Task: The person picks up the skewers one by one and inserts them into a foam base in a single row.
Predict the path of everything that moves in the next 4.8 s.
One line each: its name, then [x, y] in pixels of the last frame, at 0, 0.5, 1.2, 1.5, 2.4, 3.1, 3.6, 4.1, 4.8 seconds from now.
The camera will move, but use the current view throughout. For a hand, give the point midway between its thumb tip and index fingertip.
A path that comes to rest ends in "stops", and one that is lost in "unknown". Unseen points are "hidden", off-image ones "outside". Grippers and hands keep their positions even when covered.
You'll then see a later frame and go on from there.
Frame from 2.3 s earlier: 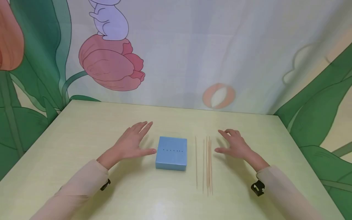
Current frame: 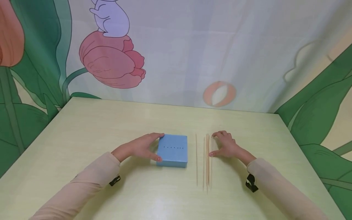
thin wooden skewer: [212, 161] [216, 156] [211, 139] [209, 131] [189, 123] [173, 122] [168, 126] [168, 126] [166, 129]
right hand: [208, 142] [213, 134] [212, 118] [205, 118] [187, 116] [171, 120] [167, 122] [167, 122] [165, 126]

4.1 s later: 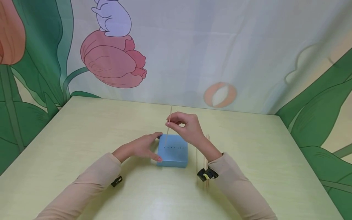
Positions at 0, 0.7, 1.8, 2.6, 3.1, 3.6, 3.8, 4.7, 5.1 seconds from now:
thin wooden skewer: [209, 161] [209, 161] [209, 161] [209, 161] [209, 161] [210, 160] [211, 160] [218, 158] [220, 154]
right hand: [167, 122] [166, 127] [195, 134] [207, 140] [206, 141] [207, 142] [208, 143] [216, 134] [218, 130]

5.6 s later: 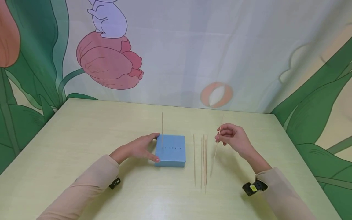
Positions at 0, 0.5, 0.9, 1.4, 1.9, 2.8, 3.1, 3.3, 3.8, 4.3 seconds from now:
thin wooden skewer: [216, 149] [215, 138] [210, 134] [201, 130] [191, 128] [172, 125] [170, 126] [169, 126] [168, 130] [166, 130]
right hand: [213, 133] [211, 132] [206, 129] [197, 128] [188, 126] [169, 124] [168, 124] [167, 124] [165, 128] [165, 129]

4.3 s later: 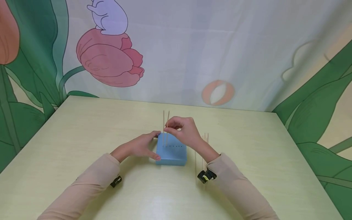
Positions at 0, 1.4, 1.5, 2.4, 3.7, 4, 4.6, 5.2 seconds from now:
thin wooden skewer: [208, 159] [208, 159] [208, 159] [208, 159] [209, 158] [212, 155] [217, 149] [218, 144]
right hand: [166, 128] [195, 137] [197, 138] [205, 139] [207, 137] [211, 134] [215, 126] [214, 131]

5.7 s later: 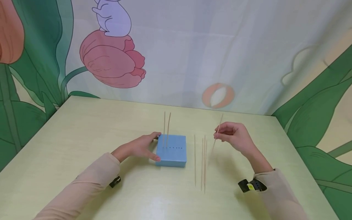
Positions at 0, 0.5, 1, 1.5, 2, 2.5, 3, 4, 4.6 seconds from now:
thin wooden skewer: [216, 139] [209, 134] [203, 129] [190, 124] [179, 126] [174, 127] [174, 127] [173, 130] [174, 131]
right hand: [212, 133] [206, 129] [200, 126] [188, 123] [177, 124] [173, 124] [172, 123] [171, 128] [172, 130]

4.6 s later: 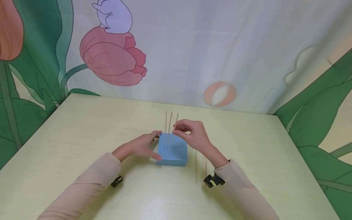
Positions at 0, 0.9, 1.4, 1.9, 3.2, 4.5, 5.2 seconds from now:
thin wooden skewer: [206, 165] [206, 165] [206, 165] [206, 165] [208, 162] [210, 154] [210, 135]
right hand: [173, 129] [194, 135] [201, 136] [204, 138] [206, 142] [208, 128] [206, 125]

